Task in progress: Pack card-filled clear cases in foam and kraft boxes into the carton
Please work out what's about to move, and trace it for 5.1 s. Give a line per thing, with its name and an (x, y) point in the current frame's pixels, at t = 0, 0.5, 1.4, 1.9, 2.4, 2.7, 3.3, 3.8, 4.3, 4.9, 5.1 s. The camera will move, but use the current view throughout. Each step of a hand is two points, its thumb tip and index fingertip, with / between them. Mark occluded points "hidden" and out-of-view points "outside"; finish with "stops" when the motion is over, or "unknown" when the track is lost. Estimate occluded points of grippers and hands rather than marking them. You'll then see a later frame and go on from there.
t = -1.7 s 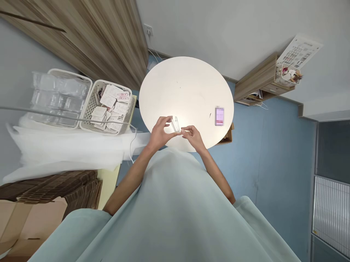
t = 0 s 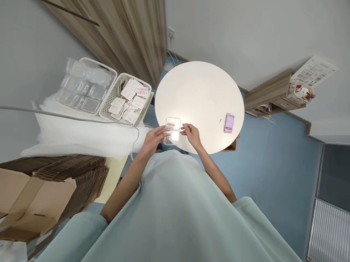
clear plastic hinged case: (173, 130) (145, 136) (168, 130) (193, 126) (194, 128) (193, 129) (192, 133) (190, 134) (190, 133) stops
card of pink press-on nails: (171, 126) (171, 127) (187, 124) (198, 131) (195, 135) (193, 137) (191, 140) (189, 139) (190, 133) stops
left hand: (170, 133)/(167, 127) (141, 138)/(140, 133) (165, 132)/(163, 126) (189, 132)/(189, 123) (190, 134)/(189, 122) (190, 135)/(189, 123) (187, 138)/(188, 126) (185, 135)/(186, 127) (186, 130)/(188, 124) (187, 135)/(183, 125) (186, 137)/(182, 129)
right hand: (183, 124)/(181, 126) (172, 130)/(174, 124) (189, 126)/(193, 125) (200, 132)/(203, 130) (199, 136)/(199, 132) (198, 135)/(196, 132) (201, 121)/(199, 121) (200, 123)/(198, 124) (194, 141)/(198, 137) (192, 139)/(193, 138) (190, 138)/(192, 137)

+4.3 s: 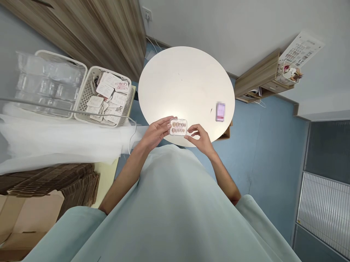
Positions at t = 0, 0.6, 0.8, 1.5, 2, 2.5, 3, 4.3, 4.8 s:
clear plastic hinged case: (178, 127) (179, 126) (176, 126) (164, 119) (160, 123) (162, 125) hidden hidden hidden
card of pink press-on nails: (178, 127) (179, 126) (176, 126) (164, 124) (159, 123) hidden hidden hidden hidden
white foam sheet: hidden hidden hidden hidden hidden hidden hidden (32, 150) (90, 135)
left hand: (174, 124)/(175, 118) (175, 130)/(171, 119) (175, 132)/(171, 123) (160, 123)/(156, 120) (155, 126)/(155, 125) (156, 129)/(157, 126) (120, 139)/(118, 132) (91, 146)/(94, 148) (90, 122)/(83, 121)
right hand: (183, 135)/(188, 130) (181, 133)/(184, 132) (179, 133)/(182, 131) (165, 126)/(168, 126) (162, 128)/(163, 129) (165, 129)/(165, 130) (144, 126)/(145, 125) (77, 144)/(83, 138) (109, 132)/(123, 131)

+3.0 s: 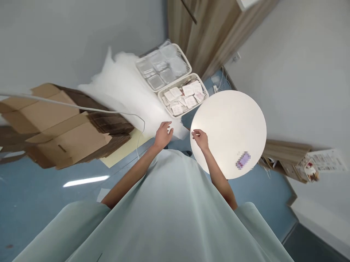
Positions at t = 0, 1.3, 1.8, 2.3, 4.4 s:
white foam sheet: hidden (125, 98) (162, 115) (215, 127) (218, 138)
left hand: (171, 128)/(172, 122) (157, 122)/(157, 124) (168, 105)/(160, 99) unknown
right hand: (192, 132)/(192, 131) (150, 114)/(155, 112) (183, 127)/(187, 130) (214, 157)/(213, 160) (223, 141)/(227, 143)

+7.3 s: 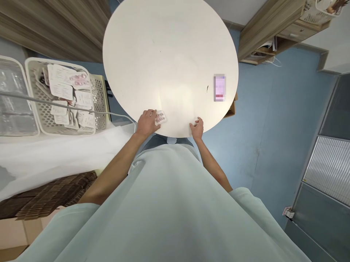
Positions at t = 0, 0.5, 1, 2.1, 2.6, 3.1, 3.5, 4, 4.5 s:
clear plastic hinged case: (160, 117) (174, 125) (173, 125) hidden hidden hidden hidden hidden hidden
card of pink press-on nails: (160, 117) (174, 125) (173, 125) hidden hidden hidden hidden hidden hidden
white foam sheet: (176, 80) (178, 82) (174, 82) (170, 77) (170, 78) (171, 80) (166, 79) (158, 77) (157, 76)
left hand: (159, 125)/(158, 112) (171, 130)/(175, 120) (172, 129)/(174, 119) (166, 125)/(167, 127) (168, 127)/(169, 121) (176, 137)/(176, 123) (171, 136)/(176, 123) (172, 133)/(173, 123) (170, 124)/(165, 118)
right hand: (191, 124)/(197, 117) (193, 128)/(193, 130) (181, 128)/(181, 130) (175, 126)/(178, 126) (175, 126)/(177, 127) (174, 123)/(180, 128) (183, 124)/(178, 120) (183, 124)/(174, 122) (176, 118)/(175, 117)

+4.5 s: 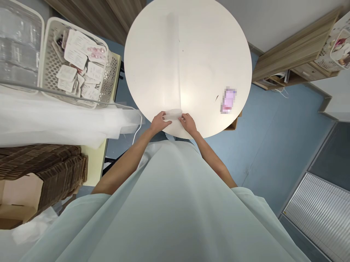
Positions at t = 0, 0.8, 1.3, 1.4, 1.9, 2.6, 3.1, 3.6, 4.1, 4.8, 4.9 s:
white foam sheet: (173, 73) (169, 71) (176, 88) (177, 89) (177, 81) (177, 82) (175, 98) (175, 93) (175, 93) (175, 104) (175, 102)
left hand: (171, 122)/(168, 115) (171, 118)/(174, 107) (171, 129)/(174, 117) (171, 130)/(174, 119) (172, 114)/(169, 117) (172, 115)/(176, 108) (171, 133)/(173, 122) (170, 116)/(167, 119) (171, 114)/(174, 107) (172, 128)/(172, 119) (172, 123)/(171, 118)
right hand: (179, 118)/(178, 117) (178, 115)/(173, 109) (178, 128)/(175, 119) (177, 130)/(175, 121) (180, 113)/(179, 115) (177, 118)/(176, 109) (176, 132)/(176, 124) (179, 115)/(179, 116) (178, 113)/(175, 108) (176, 128)/(176, 121) (177, 123)/(178, 118)

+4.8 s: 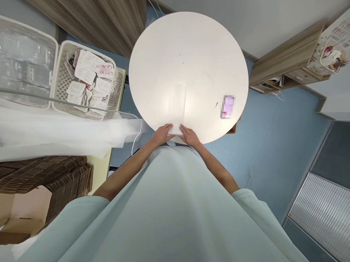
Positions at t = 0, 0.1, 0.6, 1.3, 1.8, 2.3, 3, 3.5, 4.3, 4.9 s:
white foam sheet: (177, 111) (177, 110) (177, 107) (174, 122) (175, 120) (175, 117) (175, 119) (174, 127) (170, 118) (167, 121)
left hand: (174, 135)/(174, 126) (175, 130)/(174, 125) (173, 119)/(169, 117) (173, 142)/(176, 131) (174, 132)/(173, 130) (172, 124)/(170, 117) (172, 127)/(175, 118) (173, 138)/(173, 126) (170, 120)/(166, 121) (165, 123)/(161, 118)
right hand: (178, 134)/(178, 127) (179, 130)/(180, 125) (181, 118)/(183, 115) (177, 140)/(176, 130) (177, 131)/(178, 127) (180, 122)/(181, 115) (177, 125)/(175, 117) (177, 137)/(177, 127) (178, 117)/(173, 113) (168, 126)/(171, 127)

